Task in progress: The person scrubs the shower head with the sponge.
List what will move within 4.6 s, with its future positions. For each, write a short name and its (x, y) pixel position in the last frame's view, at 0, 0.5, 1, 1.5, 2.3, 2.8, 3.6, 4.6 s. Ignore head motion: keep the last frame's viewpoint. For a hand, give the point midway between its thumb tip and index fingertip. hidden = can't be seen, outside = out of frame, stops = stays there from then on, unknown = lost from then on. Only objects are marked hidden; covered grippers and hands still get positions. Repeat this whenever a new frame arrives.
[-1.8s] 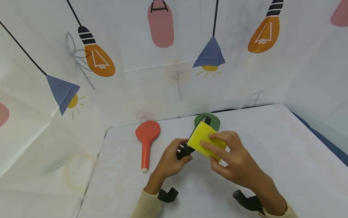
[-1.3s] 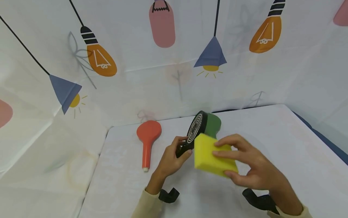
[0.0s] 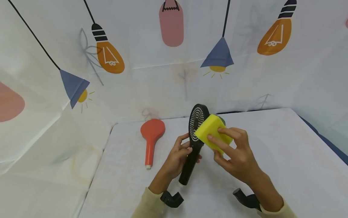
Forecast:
black shower head: (195, 140) (188, 132) (190, 135) (199, 143) (205, 150) (201, 147) (201, 140) (207, 154)
yellow sponge: (213, 132) (201, 144) (211, 174) (229, 124) (227, 122) (217, 131) (213, 161) (218, 130)
left hand: (192, 142) (188, 140) (185, 138) (195, 143) (203, 151) (200, 148) (198, 147) (207, 154)
right hand: (215, 146) (204, 156) (216, 181) (232, 135) (227, 131) (218, 141) (218, 163) (218, 139)

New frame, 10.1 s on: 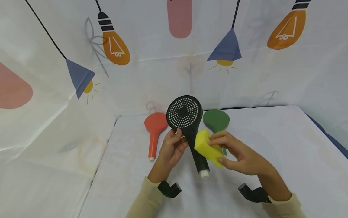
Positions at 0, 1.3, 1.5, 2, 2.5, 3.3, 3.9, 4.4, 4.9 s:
black shower head: (189, 129) (192, 131) (195, 136) (197, 142) (193, 128) (185, 129) (194, 132) (199, 139) (196, 130)
yellow sponge: (208, 148) (213, 132) (212, 128) (207, 133) (205, 139) (201, 168) (219, 160) (213, 128) (208, 140)
left hand: (183, 126) (187, 125) (194, 129) (197, 135) (192, 133) (179, 125) (189, 130) (193, 134) (193, 132)
right hand: (216, 154) (220, 139) (217, 140) (209, 143) (208, 148) (206, 177) (226, 165) (215, 138) (212, 150)

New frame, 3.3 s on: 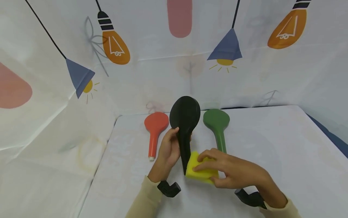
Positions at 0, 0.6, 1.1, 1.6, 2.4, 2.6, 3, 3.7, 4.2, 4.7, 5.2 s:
black shower head: (185, 129) (193, 132) (199, 139) (196, 130) (198, 137) (197, 137) (202, 123) (203, 128) (200, 140) (198, 141) (194, 137)
yellow sponge: (201, 168) (218, 160) (213, 128) (208, 140) (207, 190) (211, 202) (208, 142) (203, 145) (199, 157) (198, 168) (206, 201)
left hand: (179, 125) (189, 130) (192, 134) (193, 131) (191, 130) (191, 130) (195, 131) (196, 134) (192, 133) (191, 130) (184, 126)
right hand: (205, 177) (226, 165) (215, 138) (212, 150) (215, 201) (218, 208) (213, 153) (204, 156) (203, 168) (202, 181) (207, 210)

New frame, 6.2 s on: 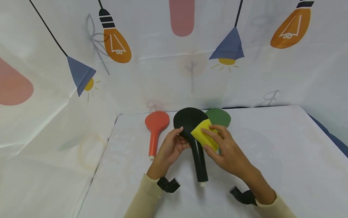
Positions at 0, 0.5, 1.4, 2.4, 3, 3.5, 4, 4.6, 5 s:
black shower head: (192, 137) (187, 133) (193, 132) (194, 128) (193, 127) (192, 126) (191, 126) (192, 127) (194, 121)
yellow sponge: (206, 134) (202, 148) (228, 178) (232, 160) (232, 160) (234, 160) (234, 160) (235, 159) (238, 158)
left hand: (186, 129) (180, 125) (180, 124) (184, 125) (184, 125) (185, 126) (184, 127) (182, 129) (191, 125)
right hand: (204, 141) (203, 156) (229, 183) (230, 161) (230, 162) (232, 162) (233, 162) (235, 162) (236, 160)

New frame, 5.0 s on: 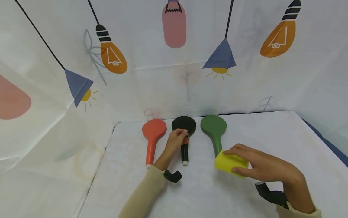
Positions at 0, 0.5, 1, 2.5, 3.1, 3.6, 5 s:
yellow sponge: (231, 163) (230, 165) (229, 168) (223, 142) (203, 145) (198, 150) (245, 119)
green shower head: (215, 133) (215, 133) (216, 134) (205, 138) (200, 126) (198, 132) (209, 156)
left hand: (187, 131) (201, 129) (208, 129) (203, 136) (191, 146) (188, 148) (202, 155)
right hand: (229, 166) (229, 168) (227, 169) (225, 149) (204, 157) (199, 161) (246, 126)

